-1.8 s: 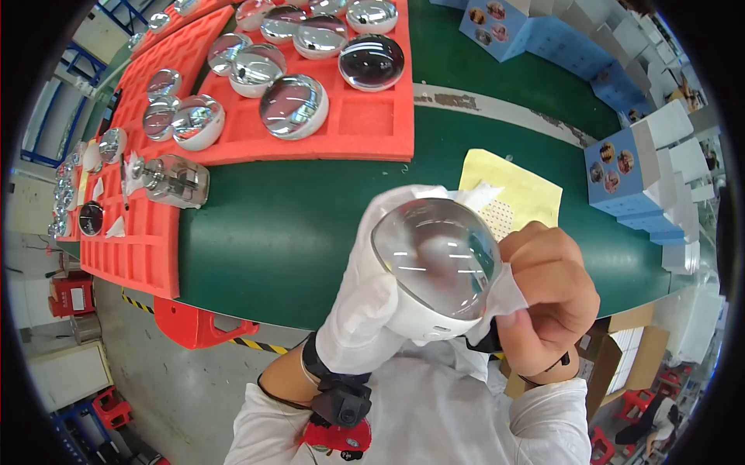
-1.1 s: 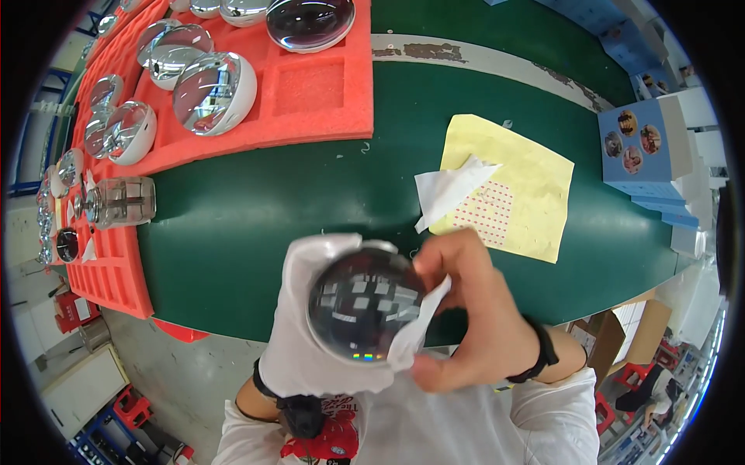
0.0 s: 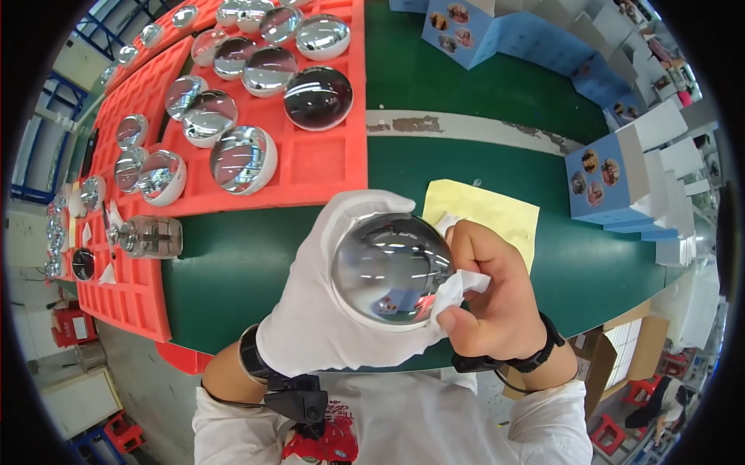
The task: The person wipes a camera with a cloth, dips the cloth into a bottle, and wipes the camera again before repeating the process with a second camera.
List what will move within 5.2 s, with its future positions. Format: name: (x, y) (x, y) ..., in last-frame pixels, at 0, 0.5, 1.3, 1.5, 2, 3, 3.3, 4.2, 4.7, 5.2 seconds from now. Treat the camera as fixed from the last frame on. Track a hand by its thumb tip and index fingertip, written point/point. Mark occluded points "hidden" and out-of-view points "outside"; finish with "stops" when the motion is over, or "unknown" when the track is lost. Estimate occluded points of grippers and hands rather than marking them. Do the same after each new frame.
white spherical camera with glass dome: (392, 271) (383, 249) (376, 267) (390, 261) (386, 258) (381, 268) (382, 265) (387, 270) (393, 270) (394, 272)
small white wiping cloth: (458, 289) (430, 266) (424, 276) (433, 274) (433, 273) (437, 285) (434, 282) (441, 283) (450, 276) (456, 288)
left hand: (437, 327)/(404, 213) (417, 288)/(389, 208) (401, 304)/(379, 224) (417, 297)/(395, 219) (413, 300)/(390, 212) (404, 320)/(387, 217) (413, 310)/(386, 215) (413, 315)/(392, 220) (418, 316)/(394, 218) (409, 321)/(403, 221)
right hand: (440, 319)/(472, 279) (423, 281)/(444, 257) (411, 287)/(436, 271) (421, 282)/(447, 267) (428, 282)/(448, 262) (425, 298)/(452, 275) (421, 302)/(443, 275) (428, 298)/(448, 265) (438, 293)/(458, 268) (442, 305)/(458, 280)

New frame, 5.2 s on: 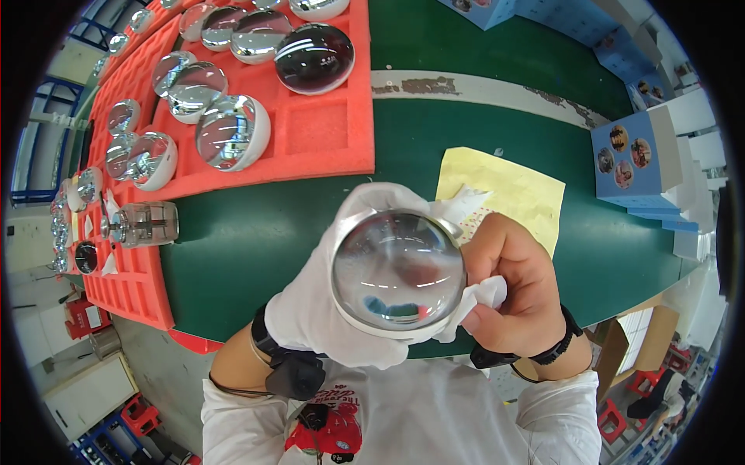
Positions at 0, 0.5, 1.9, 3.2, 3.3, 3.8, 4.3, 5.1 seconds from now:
white spherical camera with glass dome: (398, 273) (410, 280) (398, 272) (415, 273) (414, 272) (406, 282) (407, 286) (408, 292)
small white wiping cloth: (478, 299) (468, 315) (456, 302) (475, 297) (475, 296) (470, 308) (478, 293) (473, 316)
left hand: (417, 336)/(411, 205) (430, 347)/(427, 219) (426, 326)/(415, 217) (442, 322)/(422, 211) (437, 322)/(420, 213) (423, 337)/(414, 221) (431, 341)/(414, 221) (444, 335)/(414, 216)
right hand: (459, 319)/(482, 289) (449, 335)/(496, 293) (438, 324)/(481, 282) (465, 330)/(502, 276) (467, 328)/(501, 275) (458, 330)/(495, 286) (459, 312)/(489, 285) (453, 335)/(490, 294)

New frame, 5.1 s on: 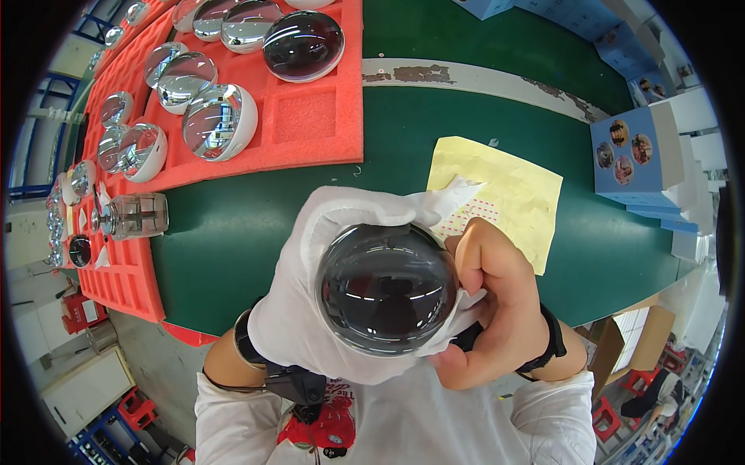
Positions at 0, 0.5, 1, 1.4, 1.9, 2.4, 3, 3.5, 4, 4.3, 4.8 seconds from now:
white spherical camera with glass dome: (387, 288) (377, 276) (380, 286) (384, 280) (381, 287) (376, 288) (377, 288) (378, 290) (377, 293) stops
small white wiping cloth: (460, 316) (455, 312) (474, 299) (462, 282) (457, 285) (454, 288) stops
left hand: (427, 336)/(393, 204) (394, 343)/(392, 207) (393, 371)/(395, 209) (420, 349)/(391, 195) (408, 342)/(391, 210) (408, 352)/(388, 207) (405, 354)/(386, 219) unknown
right hand: (437, 336)/(479, 292) (450, 322)/(461, 306) (454, 323)/(454, 285) (438, 337)/(432, 216) (441, 339)/(426, 225) (444, 339)/(427, 227) (439, 343)/(423, 221) (440, 340)/(421, 222) (441, 340)/(424, 225) (438, 344)/(423, 225) (435, 346)/(423, 226)

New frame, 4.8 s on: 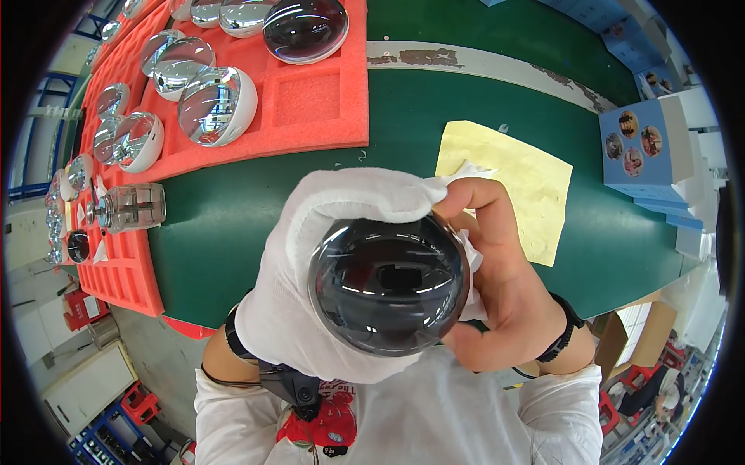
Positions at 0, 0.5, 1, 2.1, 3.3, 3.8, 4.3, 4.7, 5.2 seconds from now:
white spherical camera with glass dome: (389, 285) (391, 286) (394, 289) (430, 407) (396, 283) (386, 270) (374, 279) (386, 288) (378, 281)
small white wiping cloth: (474, 281) (472, 281) (481, 286) (547, 374) (485, 289) (495, 320) (465, 326) stops
left hand: (430, 365)/(405, 207) (428, 364)/(403, 209) (435, 370)/(411, 209) outside/(550, 310) (429, 349)/(418, 198) (420, 365)/(375, 174) (416, 375)/(342, 171) (431, 384)/(393, 208) (420, 375)/(386, 210)
right hand: (453, 341)/(443, 208) (450, 341)/(441, 210) (460, 338)/(450, 211) (489, 432)/(521, 257) (465, 342)/(450, 208) (500, 346)/(516, 292) (451, 328)/(447, 237) (455, 331)/(443, 224) (444, 337)/(443, 229)

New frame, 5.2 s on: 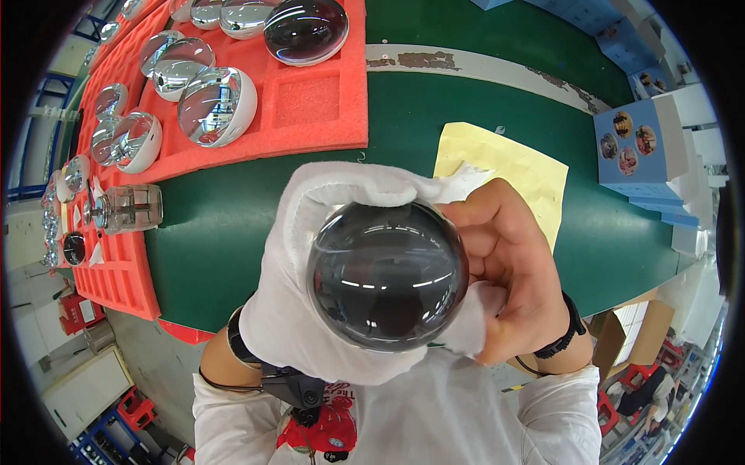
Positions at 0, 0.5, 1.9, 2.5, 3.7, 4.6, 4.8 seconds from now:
white spherical camera with glass dome: (388, 274) (382, 289) (398, 301) (383, 309) (390, 300) (385, 281) (379, 287)
small white wiping cloth: (471, 319) (466, 336) (489, 368) (478, 346) (479, 329) (466, 318) (471, 297)
left hand: (432, 370)/(398, 199) (426, 321)/(379, 201) (430, 381)/(411, 212) (411, 402)/(376, 210) (403, 401)/(404, 216) (397, 398)/(399, 196) (390, 409)/(396, 200)
right hand: (454, 332)/(450, 223) (436, 339)/(443, 239) (457, 362)/(481, 360) (436, 386)/(469, 297) (440, 362)/(448, 234) (445, 333)/(441, 234) (443, 332)/(439, 235)

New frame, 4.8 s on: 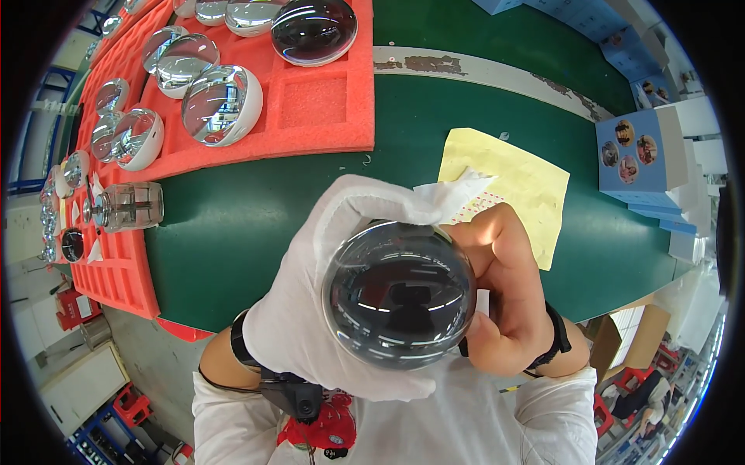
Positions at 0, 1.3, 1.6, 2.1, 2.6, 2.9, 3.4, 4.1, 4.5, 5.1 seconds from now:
white spherical camera with glass dome: (398, 294) (402, 287) (403, 278) (462, 265) (410, 251) (409, 256) (409, 264) (409, 269) (398, 274) (405, 273)
small white wiping cloth: (482, 303) (476, 324) (483, 311) (506, 338) (473, 282) (467, 283) (464, 293) (462, 305) (458, 306) (465, 296)
left hand: (408, 410)/(420, 211) (413, 396)/(417, 205) (430, 380)/(401, 186) (483, 351)/(455, 158) (433, 295)/(429, 187) (432, 305)/(410, 191) (425, 308)/(416, 206) (427, 317)/(414, 209) (419, 321)/(397, 208) (419, 320)/(411, 215)
right hand: (455, 336)/(454, 243) (448, 343)/(453, 228) (466, 334)/(455, 219) (501, 305)/(447, 244) (441, 314)/(435, 211) (438, 305)/(425, 211) (442, 316)/(421, 224) (442, 319)/(422, 219) (429, 324)/(417, 229) (442, 323)/(420, 230)

